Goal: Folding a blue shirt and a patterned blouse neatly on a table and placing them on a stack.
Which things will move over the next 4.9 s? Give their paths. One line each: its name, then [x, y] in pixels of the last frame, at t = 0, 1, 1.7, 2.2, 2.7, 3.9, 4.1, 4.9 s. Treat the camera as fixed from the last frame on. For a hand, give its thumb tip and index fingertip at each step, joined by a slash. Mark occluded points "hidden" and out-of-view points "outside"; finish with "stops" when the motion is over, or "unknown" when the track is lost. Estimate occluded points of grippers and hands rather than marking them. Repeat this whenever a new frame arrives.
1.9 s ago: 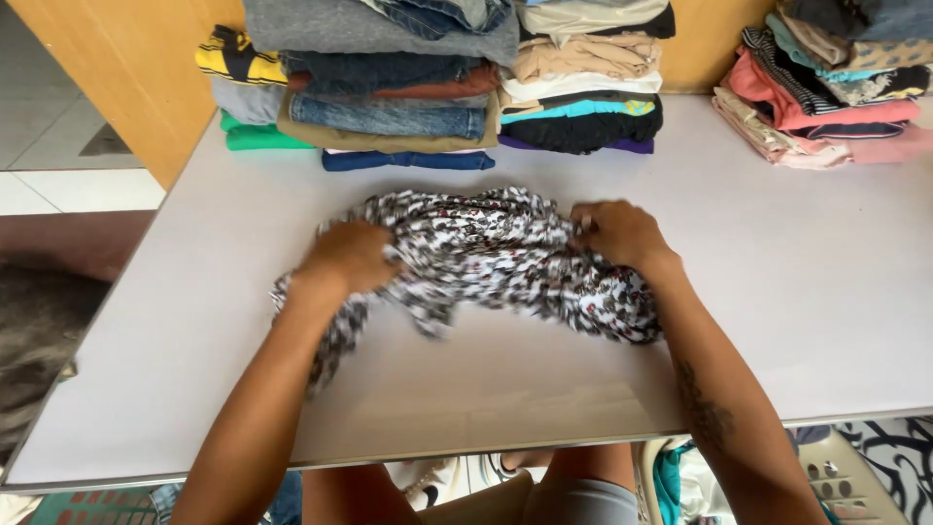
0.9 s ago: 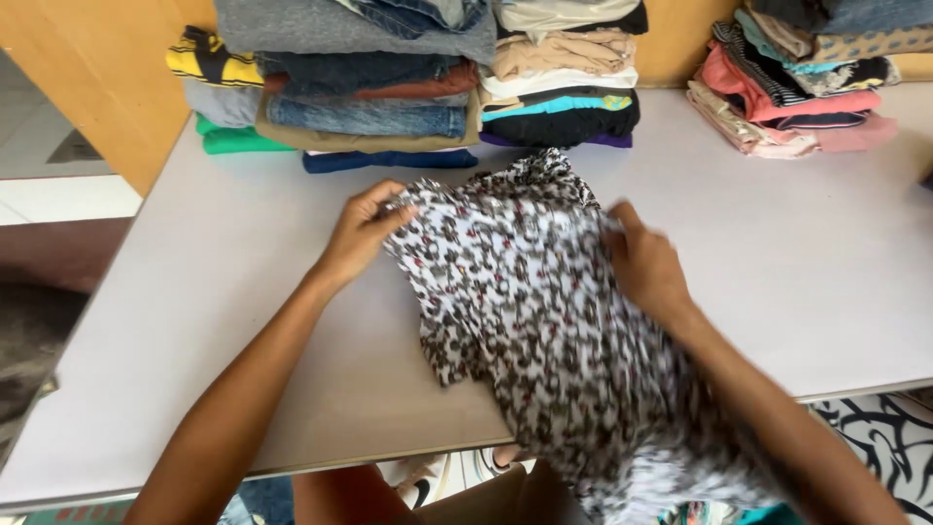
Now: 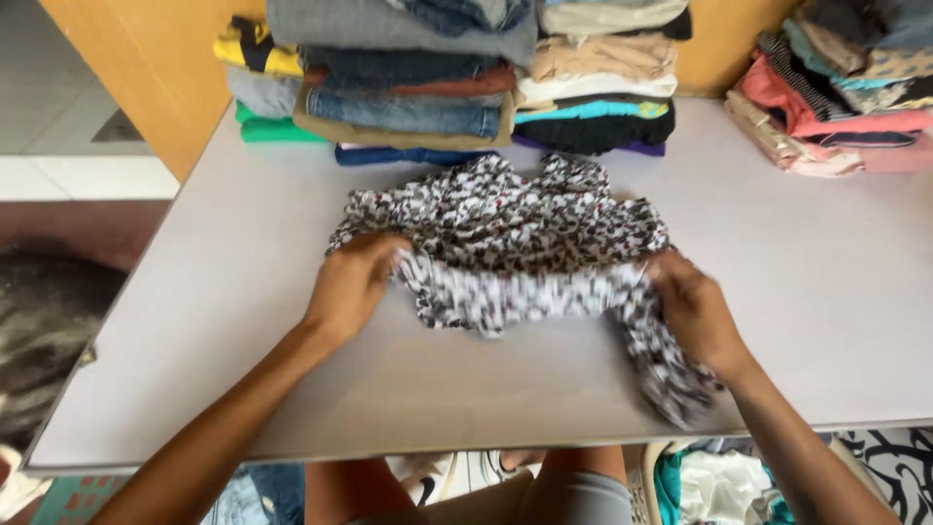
floral patterned blouse: [510, 255] [503, 130] [505, 331] [532, 347] [566, 137] [489, 254] [480, 285] [471, 290]
left hand: [391, 260]/[409, 249] [330, 69]/[362, 43] [375, 224]/[365, 215] [402, 299]/[400, 217] [298, 81]/[342, 16] [350, 302]/[364, 297] [326, 452]/[354, 449] [318, 275]/[312, 263]
right hand: [649, 269]/[642, 271] [673, 95]/[670, 79] [613, 255]/[609, 234] [646, 332]/[649, 245] [780, 86]/[784, 24] [598, 207]/[605, 202] [603, 204]/[611, 194] [522, 394]/[488, 383]

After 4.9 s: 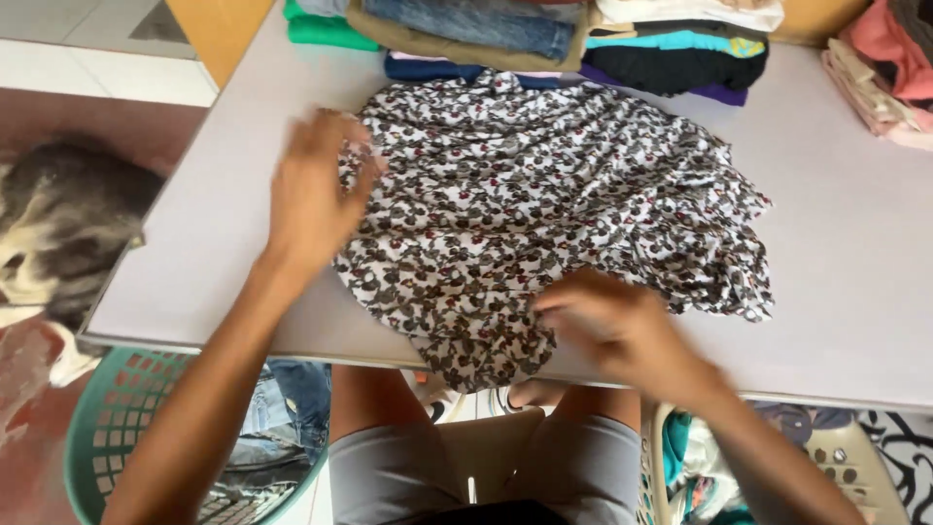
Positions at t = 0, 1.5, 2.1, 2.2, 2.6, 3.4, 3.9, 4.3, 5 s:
floral patterned blouse: [532, 211] [555, 202] [565, 184] [555, 181] [540, 111] [536, 244] [529, 257] [523, 243] [547, 250]
left hand: [371, 180]/[369, 165] [344, 266]/[352, 236] [338, 165]/[362, 145] [331, 150]/[356, 135] outside [372, 314]/[378, 291] [378, 368]/[379, 307] [358, 341]/[359, 324] [300, 292]/[311, 285]
right hand: [569, 324]/[539, 307] [832, 297]/[806, 272] [880, 300]/[905, 278] [884, 267]/[916, 252] outside [806, 311]/[813, 300] [833, 350]/[825, 349] [762, 340]/[761, 343] [895, 377]/[892, 360]

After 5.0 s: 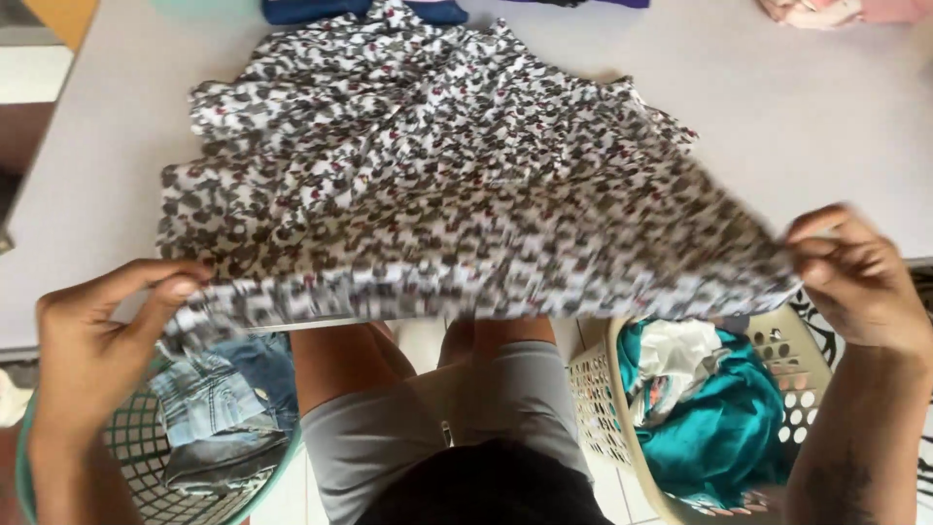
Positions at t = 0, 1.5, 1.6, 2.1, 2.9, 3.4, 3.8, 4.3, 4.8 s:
floral patterned blouse: [452, 190] [443, 179] [426, 156] [428, 193] [426, 181] [429, 178] [429, 181] [423, 154] [406, 150]
left hand: [191, 278]/[205, 269] [328, 30]/[309, 22] outside [269, 42]/[240, 26] [278, 24]/outside [310, 72]/[316, 53] [312, 85]/[303, 57] [338, 112]/[343, 94] [324, 267]/[344, 195]
right hand: [793, 255]/[790, 240] [501, 54]/[511, 32] [534, 23]/[528, 4] [527, 29]/[529, 25] outside [572, 101]/[576, 77] [523, 69]/[545, 55] [506, 111]/[523, 77] [635, 173]/[625, 135]

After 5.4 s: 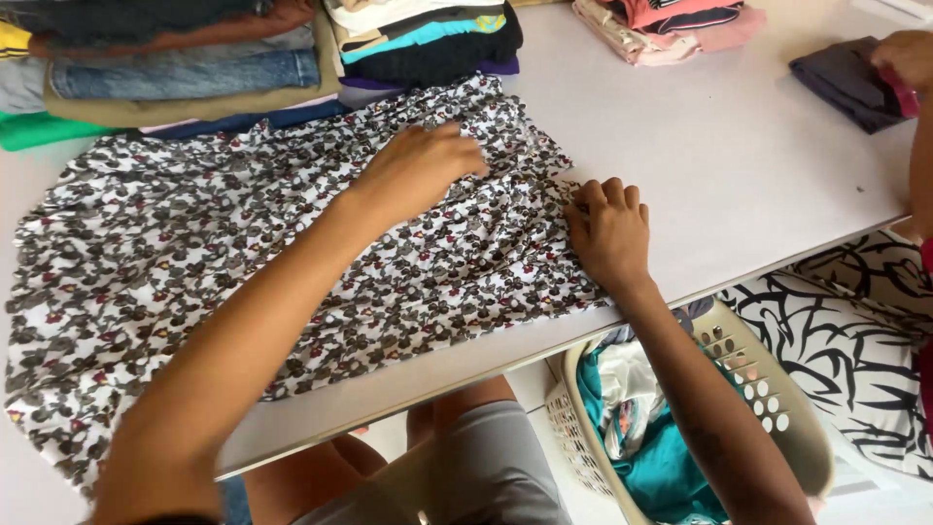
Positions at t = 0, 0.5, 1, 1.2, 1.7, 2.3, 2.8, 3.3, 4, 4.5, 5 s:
floral patterned blouse: [299, 255] [298, 250] [300, 251] [295, 257] [307, 254] [295, 254] [305, 258] [305, 258] [311, 278] [301, 262] [313, 249]
left hand: [446, 170]/[477, 177] [527, 134]/[519, 138] [504, 128]/[506, 113] [510, 132]/[497, 111] [505, 127]/[494, 110] [499, 127]/[492, 106] [384, 256]/[377, 232] [112, 456]/[108, 380] [60, 422]/[72, 423] [173, 422]/[175, 401] [240, 346]/[242, 346]
right hand: [566, 212]/[581, 205] [572, 213]/[587, 208] [574, 212]/[588, 206] [577, 214]/[590, 210] [523, 145]/[545, 158] [528, 149]/[544, 135] [539, 108]/[549, 111] [459, 223]/[449, 187] [351, 341]/[334, 341] [546, 269]/[543, 255] [581, 239]/[601, 237]

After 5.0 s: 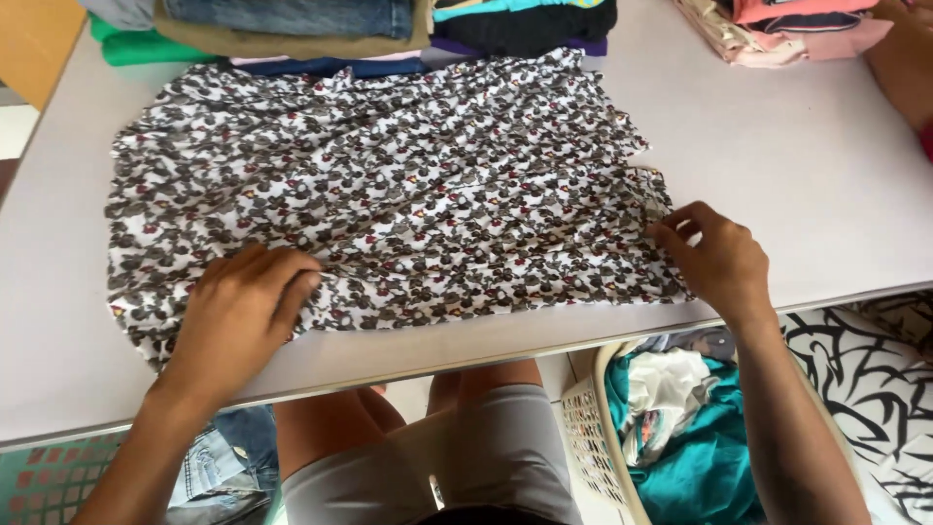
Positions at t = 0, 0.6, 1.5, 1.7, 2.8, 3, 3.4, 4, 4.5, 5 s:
floral patterned blouse: [386, 197] [387, 167] [386, 204] [385, 208] [359, 219] [354, 215] [378, 220] [351, 217] [317, 224] [388, 235]
left hand: [310, 277]/[310, 278] [238, 160]/[244, 160] [316, 377]/[335, 356] [322, 366]/[330, 360] [190, 390]/[171, 377] [152, 374]/[142, 363] [169, 384]/[151, 384] [153, 467]/[162, 452] [125, 468]/[123, 451] [239, 349]/[235, 279]
right hand: [648, 231]/[667, 232] [697, 117]/[688, 114] [725, 307]/[712, 287] [714, 326]/[712, 310] [455, 216]/[456, 181] [310, 315]/[309, 324] [294, 364]/[295, 366] [94, 276]/[88, 238] [58, 221]/[60, 202] [423, 295]/[420, 228]

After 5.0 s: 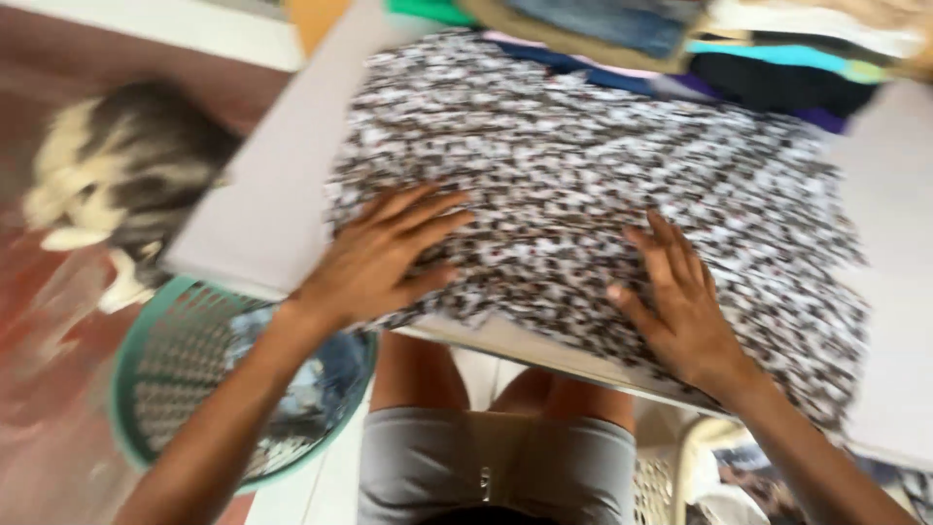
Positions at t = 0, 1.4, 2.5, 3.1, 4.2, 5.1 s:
floral patterned blouse: [598, 226] [606, 215] [606, 195] [606, 195] [630, 202] [579, 193]
left hand: [456, 269]/[475, 213] [312, 244]/[385, 215] [425, 188]/[442, 145] [797, 234]/[793, 241] [838, 249]/[860, 235] [760, 237]/[774, 219]
right hand: [611, 289]/[626, 231] [911, 382]/[912, 353] [836, 270]/[888, 249] [881, 320]/[905, 313] [863, 330]/[887, 324] [824, 241]/[863, 233]

